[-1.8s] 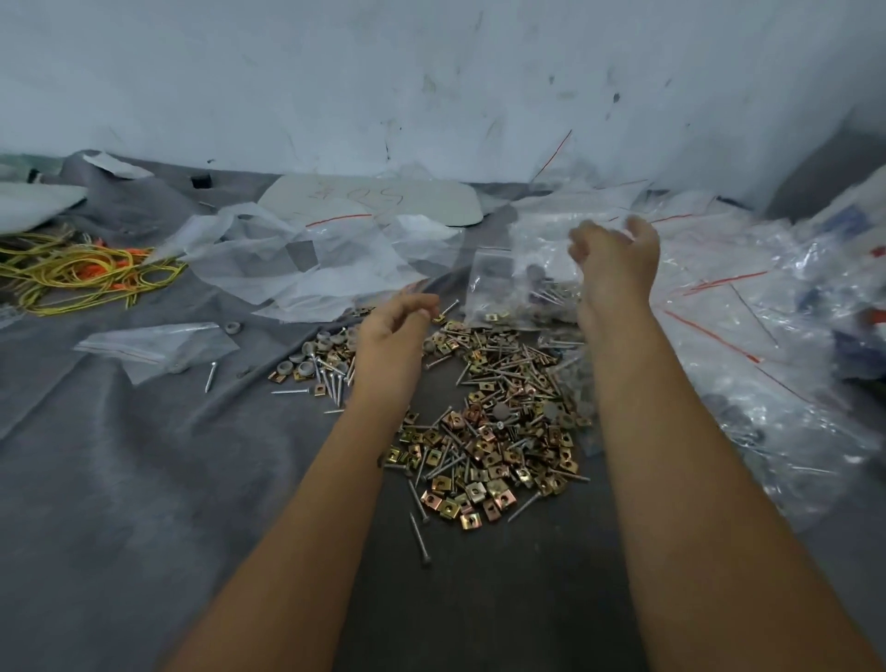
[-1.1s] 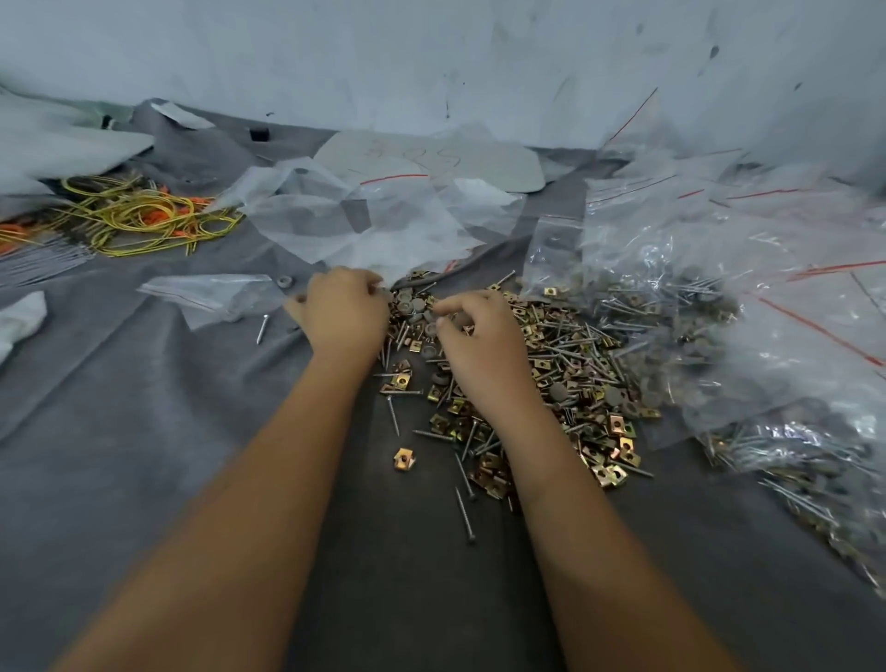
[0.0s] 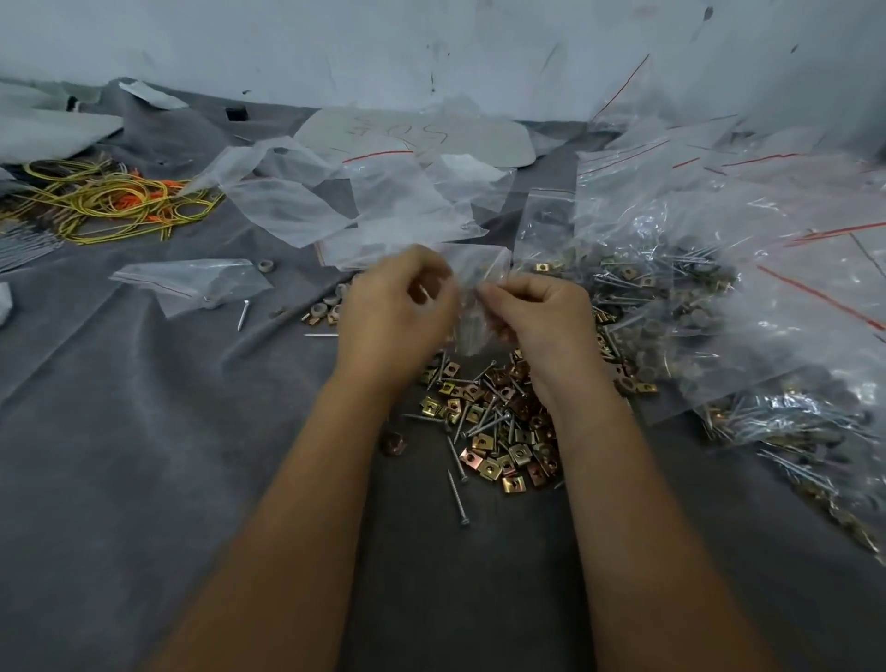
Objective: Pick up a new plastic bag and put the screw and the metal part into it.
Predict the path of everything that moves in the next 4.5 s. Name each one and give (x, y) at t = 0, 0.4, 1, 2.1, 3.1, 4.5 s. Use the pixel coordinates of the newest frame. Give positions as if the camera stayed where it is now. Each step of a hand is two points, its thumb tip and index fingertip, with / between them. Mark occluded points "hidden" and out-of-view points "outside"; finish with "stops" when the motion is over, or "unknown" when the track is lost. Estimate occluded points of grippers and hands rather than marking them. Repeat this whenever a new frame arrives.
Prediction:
small clear zip bag with red seal: (460, 284) (445, 271) (391, 291) (427, 297) (405, 292) (409, 289)
left hand: (454, 279)/(451, 275) (423, 261)/(434, 258) (372, 300)/(383, 284) (413, 273)/(425, 270) (387, 272)/(394, 268) (391, 270)/(408, 271)
right hand: (476, 289)/(477, 298) (477, 291)/(478, 288) (419, 355)/(414, 343) (463, 288)/(448, 270) (461, 331)/(462, 299) (459, 322)/(454, 307)

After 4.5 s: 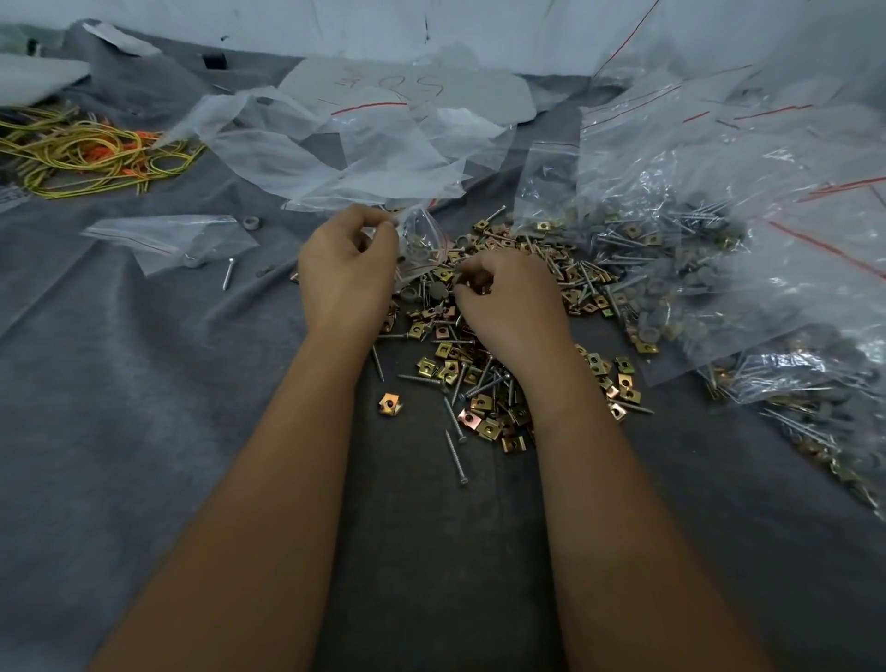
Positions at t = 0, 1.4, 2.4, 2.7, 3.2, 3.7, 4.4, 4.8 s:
small clear zip bag with red seal: (404, 242) (368, 234) (402, 250) (403, 247) (384, 236) (386, 237) (406, 248) (390, 236)
left hand: (385, 223)/(403, 224) (345, 219)/(356, 214) (407, 237)/(415, 232) (394, 234)/(406, 230) (365, 220)/(378, 219) (373, 223)/(385, 221) (405, 233)/(417, 230) (374, 221)/(384, 220)
right hand: (457, 281)/(451, 265) (453, 267)/(454, 258) (450, 244)/(459, 232) (439, 253)/(440, 245) (412, 287)/(405, 281) (423, 282)/(426, 267) (439, 230)/(444, 215) (441, 301)/(411, 278)

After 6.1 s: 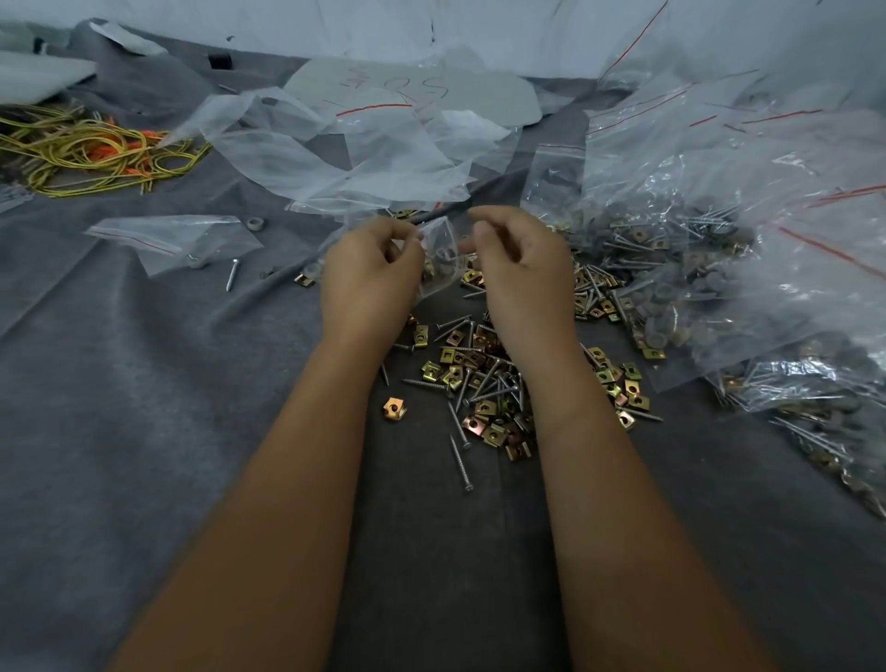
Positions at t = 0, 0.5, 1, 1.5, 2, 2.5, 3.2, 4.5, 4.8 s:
small clear zip bag with red seal: (418, 252) (399, 240) (404, 243) (410, 251) (409, 251) (406, 250) (396, 243) (414, 249) (411, 249)
left hand: (413, 235)/(428, 232) (379, 226)/(391, 222) (389, 228)/(401, 224) (398, 234)/(412, 232) (394, 232)/(406, 229) (392, 229)/(405, 229) (373, 225)/(386, 218) (395, 230)/(410, 229) (396, 231)/(408, 229)
right hand: (480, 225)/(464, 212) (468, 287)/(461, 262) (475, 263)/(471, 243) (511, 256)/(482, 249) (433, 287)/(449, 281) (433, 285)/(438, 281) (481, 267)/(464, 264) (478, 242)/(460, 217) (558, 304)/(570, 282)

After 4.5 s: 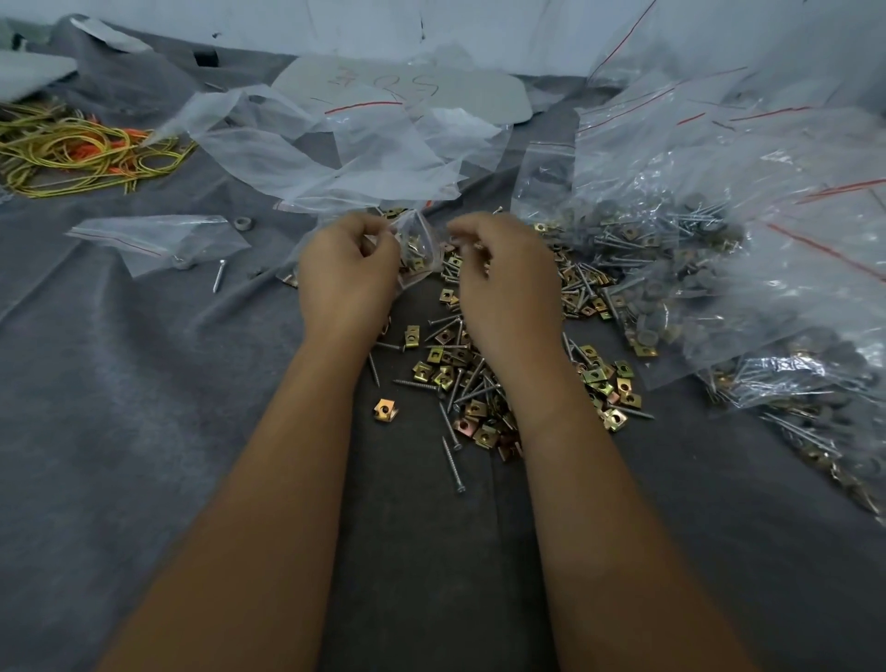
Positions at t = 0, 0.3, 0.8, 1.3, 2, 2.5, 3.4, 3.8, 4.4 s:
small clear zip bag with red seal: (404, 248) (402, 248) (404, 249) (405, 250) (410, 252) (413, 252) (428, 260) (418, 250) (422, 254)
left hand: (385, 228)/(400, 228) (386, 230)/(398, 228) (384, 232)/(401, 231) (388, 234)/(405, 231) (392, 235)/(409, 231) (397, 233)/(412, 232) (416, 241)/(427, 238) (395, 235)/(413, 234) (402, 231)/(417, 228)
right hand: (469, 241)/(450, 215) (550, 302)/(562, 280) (535, 290)/(500, 249) (510, 307)/(491, 288) (506, 297)/(483, 292) (499, 305)/(494, 305) (474, 260)/(469, 226) (531, 278)/(502, 282) (499, 286)/(490, 289)

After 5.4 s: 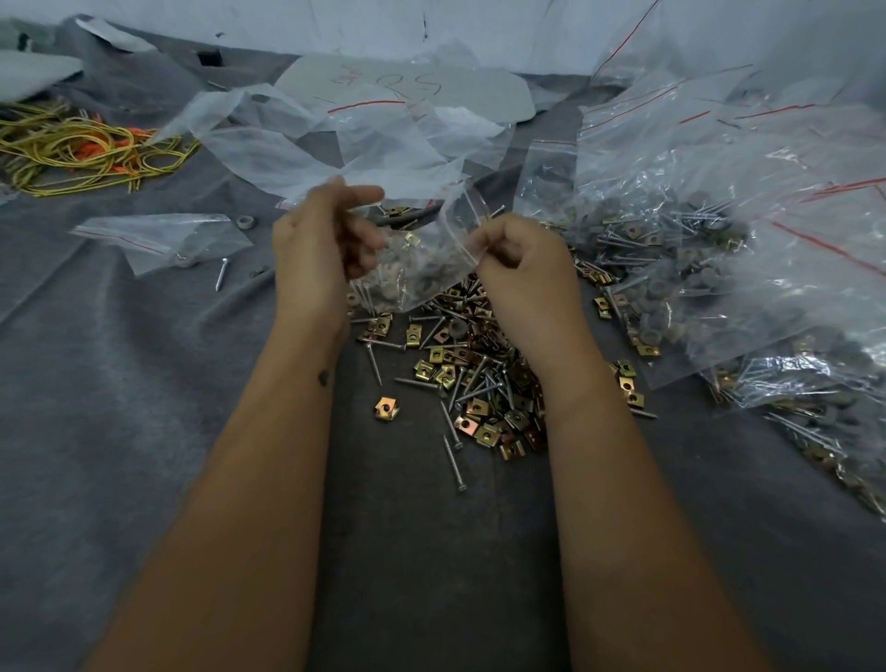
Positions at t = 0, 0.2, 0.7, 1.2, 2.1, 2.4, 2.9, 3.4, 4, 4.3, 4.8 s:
small clear zip bag with red seal: (419, 259) (418, 264) (396, 240) (403, 250) (403, 249) (405, 249) (415, 251) (405, 244) (419, 251) (416, 252) (380, 220)
left hand: (338, 182)/(381, 198) (332, 198)/(366, 202) (370, 214)/(383, 201) (398, 233)/(418, 224) (398, 224)/(417, 224) (399, 225)/(419, 226) (411, 228)/(428, 226) (391, 220)/(408, 219) (418, 229)/(434, 232) (427, 231)/(449, 227) (347, 202)/(363, 195)
right hand: (473, 257)/(462, 250) (491, 263)/(473, 260) (513, 245)/(503, 188) (492, 280)/(482, 278) (483, 280)/(471, 257) (491, 271)/(480, 267) (462, 237)/(453, 226) (470, 281)/(469, 264) (464, 228)/(466, 231) (431, 249)/(422, 255) (502, 238)/(488, 205)

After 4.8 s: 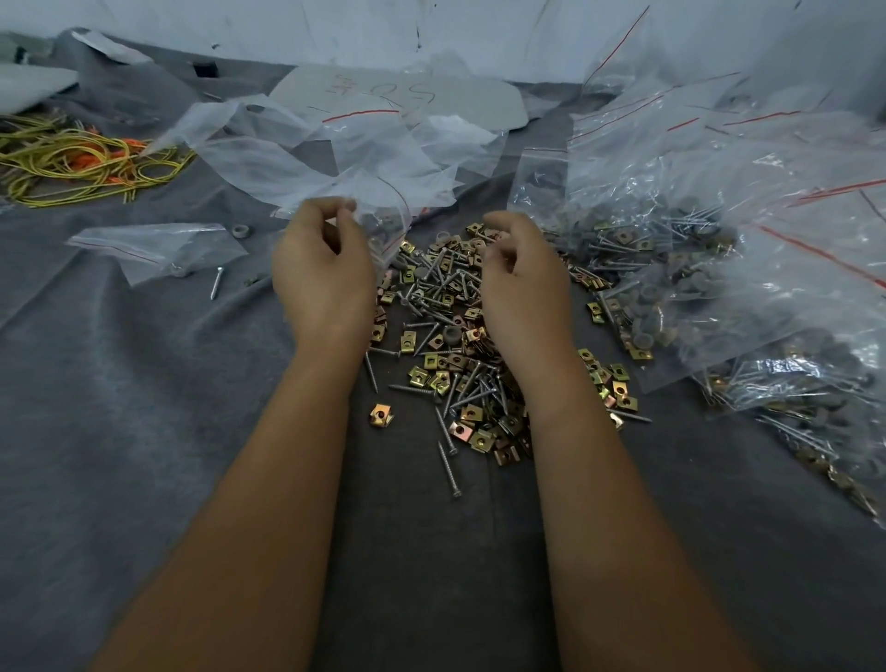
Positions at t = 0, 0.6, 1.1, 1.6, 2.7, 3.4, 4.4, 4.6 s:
small clear zip bag with red seal: (374, 229) (385, 257) (399, 261) (409, 262) (428, 275) (453, 257) stops
left hand: (340, 211)/(357, 204) (389, 230)/(400, 234) (405, 232)/(419, 239) (408, 233)/(422, 239) (417, 238)/(435, 252) (445, 234)/(461, 234) (402, 212)/(399, 225) (403, 217)/(404, 222)
right hand: (494, 245)/(480, 212) (474, 293)/(462, 288) (487, 287)/(485, 293) (471, 255)/(444, 225) (484, 284)/(439, 249) (496, 232)/(519, 187) (505, 221)/(507, 221) (507, 219)/(508, 221)

